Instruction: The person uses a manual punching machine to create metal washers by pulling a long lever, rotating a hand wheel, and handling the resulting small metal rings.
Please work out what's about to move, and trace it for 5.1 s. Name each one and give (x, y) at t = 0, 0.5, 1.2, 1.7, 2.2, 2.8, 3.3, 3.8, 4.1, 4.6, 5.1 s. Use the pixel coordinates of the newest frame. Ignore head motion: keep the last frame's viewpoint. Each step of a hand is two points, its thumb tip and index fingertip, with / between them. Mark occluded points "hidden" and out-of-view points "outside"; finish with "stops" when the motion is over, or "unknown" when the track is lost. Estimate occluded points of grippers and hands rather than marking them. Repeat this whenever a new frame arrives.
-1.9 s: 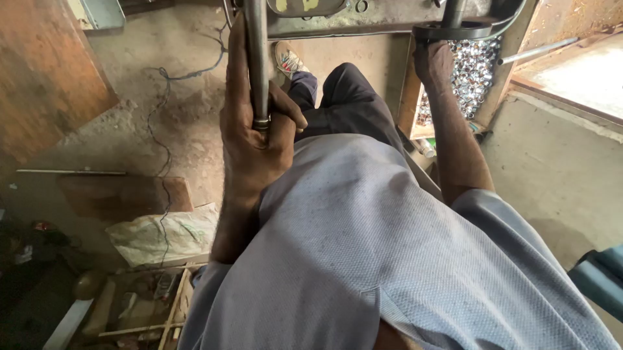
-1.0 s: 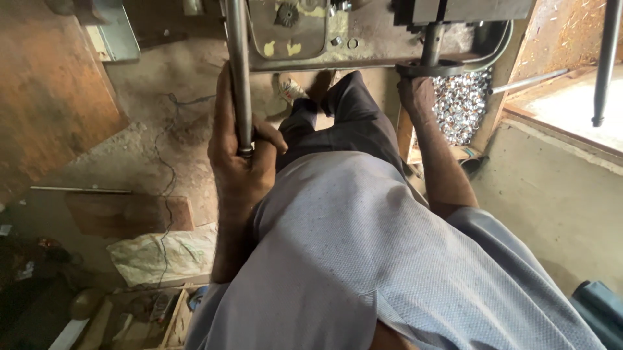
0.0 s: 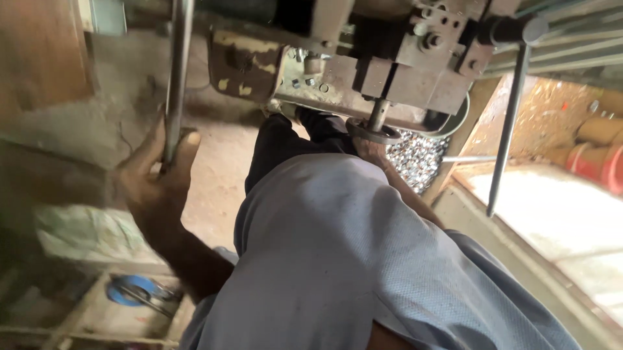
long steel lever with knob end: (178, 68) hidden hidden hidden hidden (11, 180) outside outside hidden hidden hidden
round metal hand wheel: (373, 131) (442, 158) (524, 282) (518, 280) (382, 121) (304, 147) (291, 153) (287, 157) (284, 183) (291, 177) (295, 173)
left hand: (195, 137)/(168, 112) (497, 43)/outside (613, 83)/outside (599, 83)/(620, 58) outside (78, 242)/(75, 233) (57, 235)/(59, 232) (66, 244)/(69, 245) (69, 247)/(71, 249) (64, 221)/(67, 228) (70, 222)/(69, 233)
right hand: (354, 135)/(354, 120) (427, 152)/(428, 144) (481, 209)/(467, 205) (478, 209)/(458, 207) (364, 123)/(359, 124) (288, 151)/(289, 138) (289, 164)/(296, 150) (290, 164)/(289, 156) (308, 116)/(342, 23) (318, 88)/outside (228, 121)/(250, 66)

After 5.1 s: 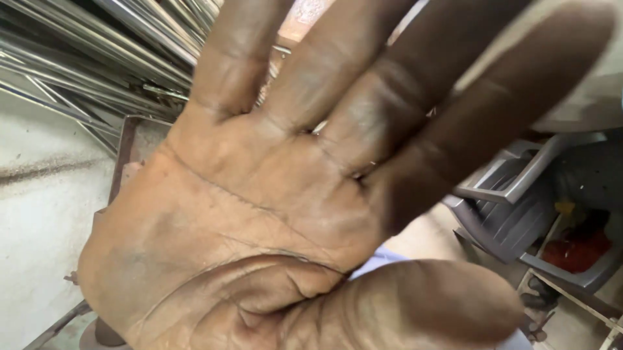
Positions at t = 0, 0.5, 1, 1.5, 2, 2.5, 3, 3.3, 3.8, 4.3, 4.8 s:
long steel lever with knob end: hidden (72, 238) (152, 87) (191, 78) (184, 63) (189, 69) (192, 79) (196, 90) (196, 102) (187, 116) (186, 109)
round metal hand wheel: (297, 203) (302, 201) (373, 146) (373, 146) (373, 146) (373, 146) (373, 146) (373, 146) (373, 146) (373, 146) (379, 151)
bunch of small metal rings: (377, 3) (377, 3) (377, 3) (377, 3) (377, 3) outside outside hidden hidden hidden hidden
left hand: (122, 290)/(122, 301) (126, 258)/(117, 276) (181, 135)/(180, 135) (223, 140)/(224, 129) (211, 174)/(208, 174) (218, 169)/(214, 170) (220, 170)/(211, 171) (222, 172)/(210, 173) (195, 177)/(197, 179) (158, 199)/(166, 198) (131, 223)/(160, 205)
right hand: (224, 177)/(230, 136) (318, 199)/(316, 196) (367, 205)/(375, 214) (434, 73)/(439, 61) (431, 12)/outside (400, 6)/(382, 2) (386, 12)/(369, 11) (422, 13)/(416, 3) (406, 168)/(411, 165) (394, 177)/(394, 174) (359, 158)/(353, 151)

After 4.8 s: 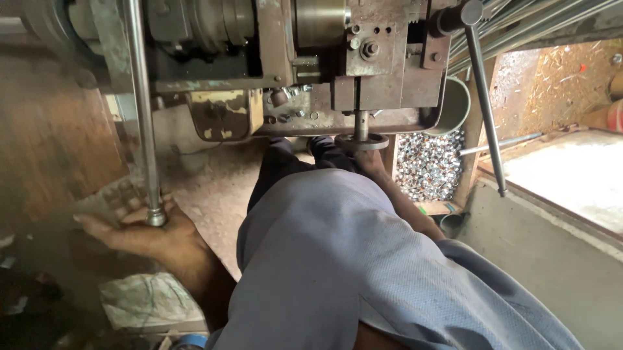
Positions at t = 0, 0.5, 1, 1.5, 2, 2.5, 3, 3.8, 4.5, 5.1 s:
long steel lever with knob end: (142, 97) (123, 85) (124, 70) (120, 69) (85, 66) (77, 65) stops
round metal hand wheel: (361, 142) (352, 135) (352, 136) (352, 137) (348, 135) (350, 131) (347, 132) (348, 125) (347, 127) (346, 130)
left hand: (83, 217)/(115, 197) (60, 213)/(87, 197) (64, 199)/(91, 183) (63, 200)/(87, 178) outside/(5, 188) (45, 187)/outside (34, 184)/outside (14, 203)/(2, 196) (41, 182)/outside (37, 183)/outside
right hand: (346, 147)/(341, 140) (349, 158)/(339, 165) (335, 152)/(332, 138) (338, 151)/(332, 141) (335, 151)/(328, 142) (321, 153)/(321, 152) (331, 152)/(329, 152) (341, 157)/(337, 160) (391, 151)/(364, 157) (399, 146)/(374, 168)

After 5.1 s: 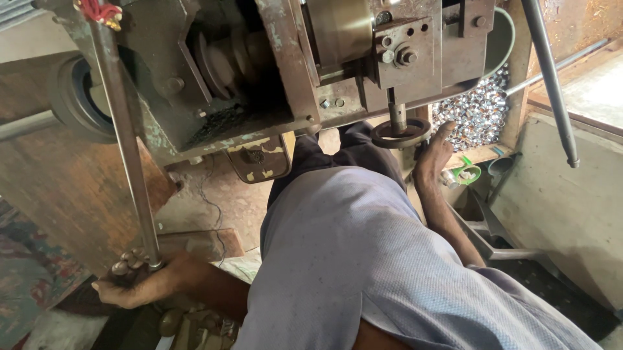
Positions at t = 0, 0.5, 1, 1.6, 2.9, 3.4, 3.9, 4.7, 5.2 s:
long steel lever with knob end: (126, 136) (123, 135) (138, 132) (124, 136) (122, 138) (125, 138) (138, 133) (121, 139) (125, 139)
left hand: (131, 253)/(97, 283) (109, 295)/(105, 269) (160, 246)/(125, 275) (126, 257)/(89, 283) (134, 268)/(93, 285) (136, 247)/(94, 284) (152, 244)/(111, 280) (133, 259)/(87, 287) (134, 251)/(88, 285)
right hand: (455, 126)/(426, 151) (405, 133)/(402, 132) (405, 137)/(406, 133) (381, 150)/(379, 149) (437, 128)/(413, 145) (410, 150)/(403, 145) (386, 142)/(378, 137) (391, 137)/(392, 130) (440, 128)/(410, 140)

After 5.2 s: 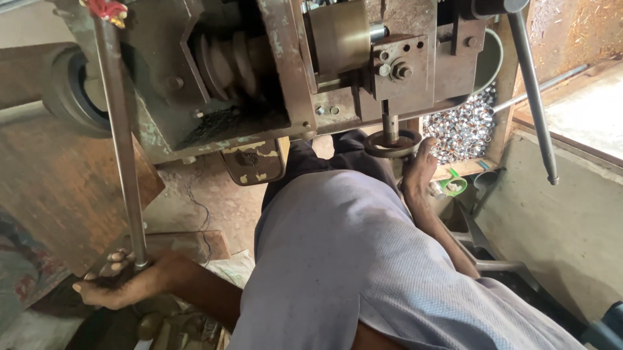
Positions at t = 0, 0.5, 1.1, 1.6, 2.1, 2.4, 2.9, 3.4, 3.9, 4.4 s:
long steel lever with knob end: (122, 138) (122, 138) (124, 136) (138, 135) (122, 138) (120, 139) (121, 139) (120, 139) (122, 137) (118, 132)
left hand: (125, 252)/(75, 286) (119, 269)/(79, 286) (138, 243)/(81, 288) (136, 253)/(123, 269) (135, 243)/(77, 289) (131, 247)/(74, 289) (133, 242)/(74, 290) (126, 264)/(73, 290) (138, 246)/(77, 289) (126, 253)/(81, 287)
right hand: (434, 140)/(404, 150) (419, 143)/(401, 156) (378, 161)/(374, 157) (373, 149)/(369, 143) (389, 163)/(386, 150) (369, 154)/(369, 153) (436, 139)/(408, 158) (397, 151)/(388, 158) (381, 163)/(375, 158) (377, 160)/(372, 156)

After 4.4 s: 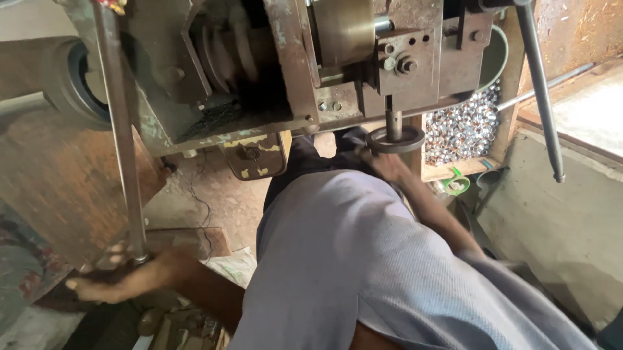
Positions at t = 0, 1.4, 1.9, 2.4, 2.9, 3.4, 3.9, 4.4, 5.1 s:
long steel lever with knob end: (120, 128) (126, 136) (123, 132) (123, 132) (123, 135) (122, 135) (123, 134) (136, 132) (140, 135)
left hand: (129, 251)/(84, 285) (136, 246)/(82, 285) (131, 249)/(86, 286) (117, 252)/(78, 282) (120, 250)/(81, 283) (90, 279)/(93, 272) (131, 250)/(86, 287) (130, 264)/(105, 282) (105, 288)/(127, 269)
right hand: (381, 157)/(376, 153) (376, 149)/(380, 147) (377, 154)/(378, 146) (390, 159)/(386, 148) (417, 143)/(392, 150) (444, 141)/(415, 159) (383, 145)/(384, 142) (388, 148)/(382, 141) (376, 147)/(375, 142)

